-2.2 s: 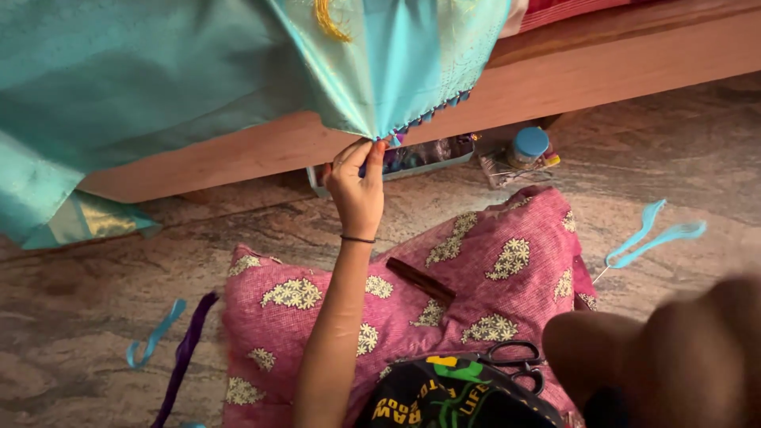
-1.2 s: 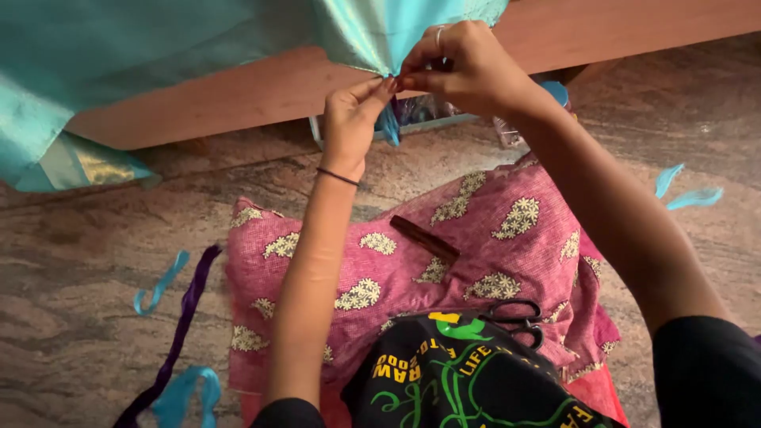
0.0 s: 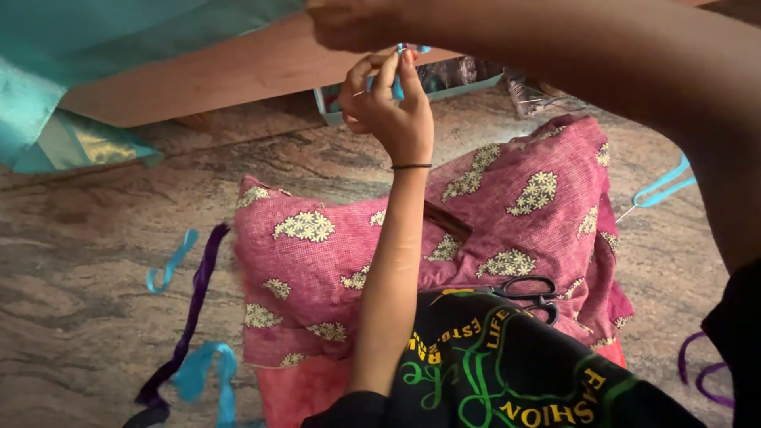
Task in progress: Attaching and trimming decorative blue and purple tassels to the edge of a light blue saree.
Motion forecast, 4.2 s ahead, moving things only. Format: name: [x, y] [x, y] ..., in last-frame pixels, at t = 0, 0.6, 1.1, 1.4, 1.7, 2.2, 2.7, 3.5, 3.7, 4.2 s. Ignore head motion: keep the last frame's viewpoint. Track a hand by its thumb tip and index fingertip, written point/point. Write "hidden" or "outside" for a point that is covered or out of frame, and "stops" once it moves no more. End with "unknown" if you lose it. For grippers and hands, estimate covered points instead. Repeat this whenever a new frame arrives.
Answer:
light blue saree: [143, 26] [386, 11] outside outside outside outside outside outside outside outside
blue and purple thread bundle: [398, 86] [412, 92] [413, 92] [418, 91] [410, 95] [408, 96] [418, 98] [398, 85] hidden hidden
thin gold thread: hidden hidden [405, 67] [432, 52] [410, 47] [407, 49] [424, 52] [409, 47] stops
right hand: [361, 20]/[363, 14] [417, 58]/[414, 46] [474, 49]/[463, 44] [456, 56]/[445, 39] [428, 52]/[420, 33] [431, 53]/[421, 36] [460, 51]/[453, 41] [404, 47]/[391, 35] [427, 52]/[415, 38] [444, 22]/[431, 19]

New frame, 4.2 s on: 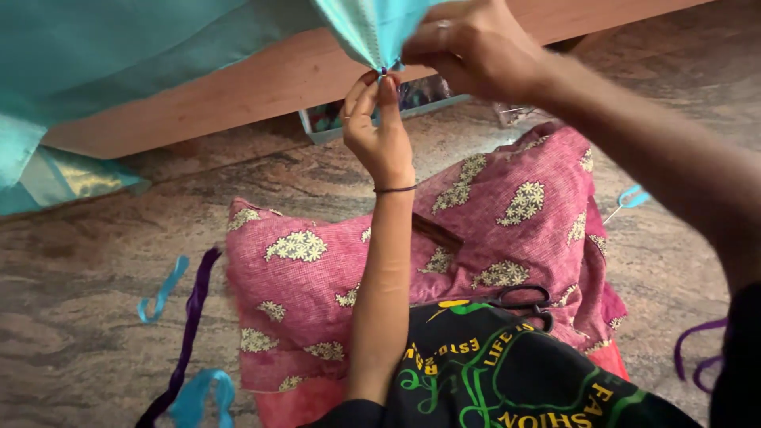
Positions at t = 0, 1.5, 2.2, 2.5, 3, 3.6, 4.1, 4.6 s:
blue and purple thread bundle: hidden [367, 106] [370, 105] [378, 102] [384, 112] [381, 104] [392, 120] [400, 124]
thin gold thread: [383, 76] [375, 77] [355, 98] [383, 80] [383, 84] [380, 80] [391, 85] [390, 81]
left hand: [391, 81]/[392, 78] [388, 77]/[385, 81] [392, 78]/[385, 86] [399, 83]/[384, 88] [369, 85]/[364, 87] [380, 89]/[364, 58] [385, 78]/[382, 75] [389, 89]/[382, 89]
right hand: [415, 54]/[402, 52] [430, 76]/[410, 67] [404, 72]/[400, 71] [402, 64]/[398, 71] [405, 82]/[406, 84] [401, 94]/[402, 90] [402, 94]/[403, 91] [398, 93]/[398, 80]

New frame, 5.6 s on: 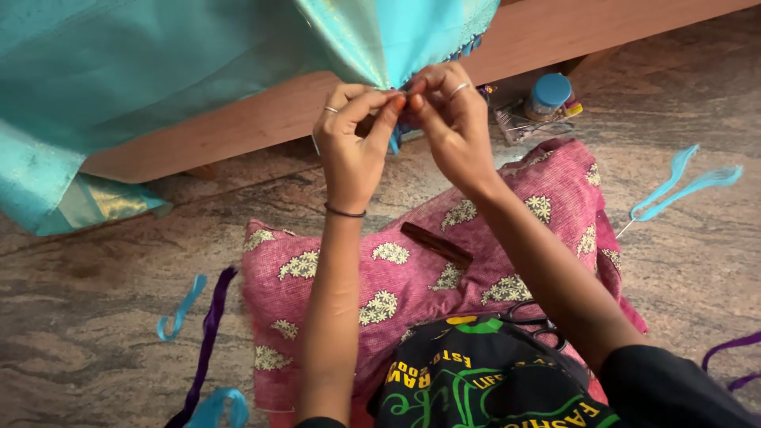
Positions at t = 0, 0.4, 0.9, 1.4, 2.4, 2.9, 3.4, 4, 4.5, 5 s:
light blue saree: [369, 40] [360, 37] [359, 36] [358, 38] [357, 43] [357, 43] [361, 33] [361, 33] [336, 42] [129, 101]
black-handled scissors: [509, 320] [509, 320] [509, 320] [509, 320] [509, 320] [509, 320] [509, 320] [509, 320] [505, 316] [509, 284]
blue and purple thread bundle: [397, 133] [397, 123] [398, 122] [393, 126] [393, 123] [393, 123] [412, 133] [395, 133] [382, 95] [384, 106]
thin gold thread: [397, 94] [385, 113] [379, 85] [366, 84] [386, 91] [386, 90] [403, 94] [385, 96] hidden hidden
left hand: [398, 97]/[392, 93] [379, 90]/[374, 87] [380, 88]/[372, 87] [375, 92]/[365, 91] [378, 96]/[369, 96] [372, 93]/[367, 101] [384, 79]/[402, 106] [378, 90]/[389, 114] [395, 85]/[374, 81] [359, 84]/[357, 87]
right hand: [413, 97]/[415, 96] [395, 84]/[402, 67] [393, 89]/[392, 76] [392, 91]/[385, 74] [399, 91]/[400, 76] [404, 98]/[405, 97] [425, 75]/[426, 67] [414, 85]/[412, 85] [517, 322]/[510, 313] [533, 303]/[524, 284]

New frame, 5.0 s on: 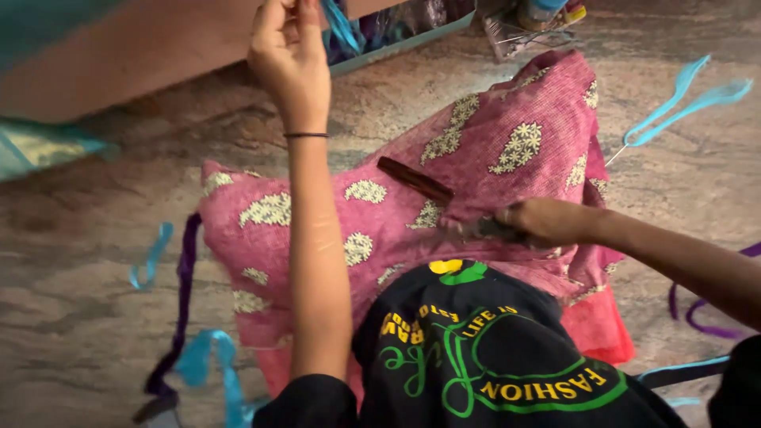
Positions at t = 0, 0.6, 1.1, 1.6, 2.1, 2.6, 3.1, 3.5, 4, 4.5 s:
light blue saree: [42, 30] [7, 140] outside outside outside outside outside outside outside outside
black-handled scissors: [487, 228] [436, 95] [429, 86] [451, 150] [458, 171] [442, 60] [460, 0] [467, 4] [432, 1] [416, 4]
blue and purple thread bundle: [340, 24] [331, 50] [331, 50] [331, 50] [331, 50] [305, 14] [317, 37] [318, 50] [315, 65] [317, 75]
left hand: outside [294, 3]/[296, 3] [294, 6]/[296, 4] [305, 55]/[301, 55] [306, 75]/[290, 77] outside outside [305, 4]/[323, 3] [305, 27]/[324, 18] [309, 30]/[329, 28]
right hand: [515, 247]/[506, 228] [495, 147]/[491, 147] [482, 138]/[487, 139] [476, 183]/[486, 189] [477, 195]/[491, 203] [482, 122]/[504, 107] [520, 69]/[531, 33] [526, 76]/[553, 28] [505, 71]/[519, 17] [495, 68]/[514, 13]

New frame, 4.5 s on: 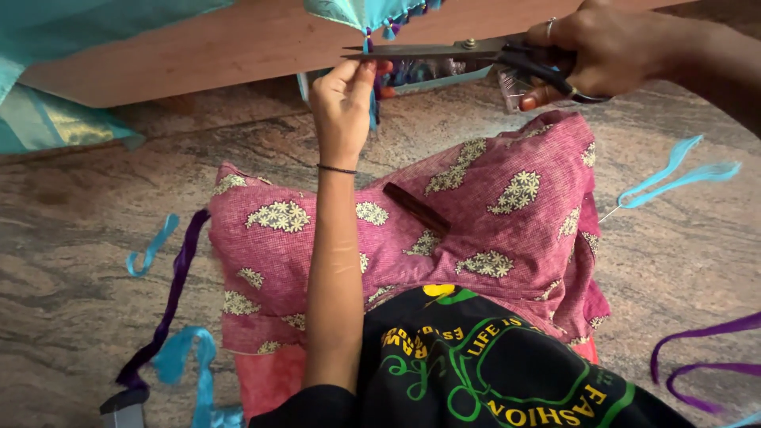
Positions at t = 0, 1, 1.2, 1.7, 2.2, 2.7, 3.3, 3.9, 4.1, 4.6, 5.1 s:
light blue saree: [347, 11] outside outside outside outside outside outside outside outside outside outside
black-handled scissors: [473, 51] [485, 59] [488, 58] [472, 272] [482, 295] stops
blue and purple thread bundle: [373, 97] [384, 89] [387, 97] [372, 104] [410, 115] [470, 179] [534, 187] [519, 173] [538, 166] stops
left hand: [370, 58]/[386, 60] [377, 59]/[386, 63] [375, 61]/[384, 64] [355, 82]/[370, 79] [388, 89]/[404, 89] [369, 81]/[373, 88] [361, 62]/[359, 54] [388, 41]/[381, 39] [381, 46]/[377, 33] [369, 47]/[375, 34] [424, 54]/[423, 47]
right hand: [529, 115]/[549, 71] [532, 120]/[549, 82] [535, 123]/[542, 87] [507, 304]/[512, 279] [418, 174]/[416, 132] [474, 190]/[470, 198] [569, 207]/[578, 211] [504, 174]/[511, 168] [487, 122]/[488, 114] outside outside

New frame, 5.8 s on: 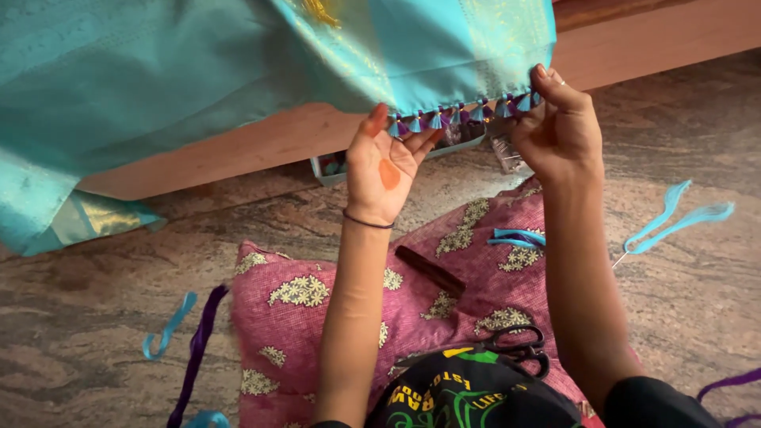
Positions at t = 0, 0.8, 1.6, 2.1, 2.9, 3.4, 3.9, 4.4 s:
light blue saree: [369, 52] [375, 59] [383, 61] [385, 62] [379, 63] stops
left hand: [379, 117]/[391, 111] [373, 134]/[426, 123] [360, 142]/[432, 117] [399, 138]/[439, 115] [388, 136]/[429, 122] [361, 142]/[429, 114] [357, 145]/[419, 126] [338, 150]/[398, 116]
right hand: [542, 69]/[539, 63] [553, 68]/[551, 60] [561, 67]/[559, 66] [560, 69]/[558, 74] [552, 73]/[545, 73] stops

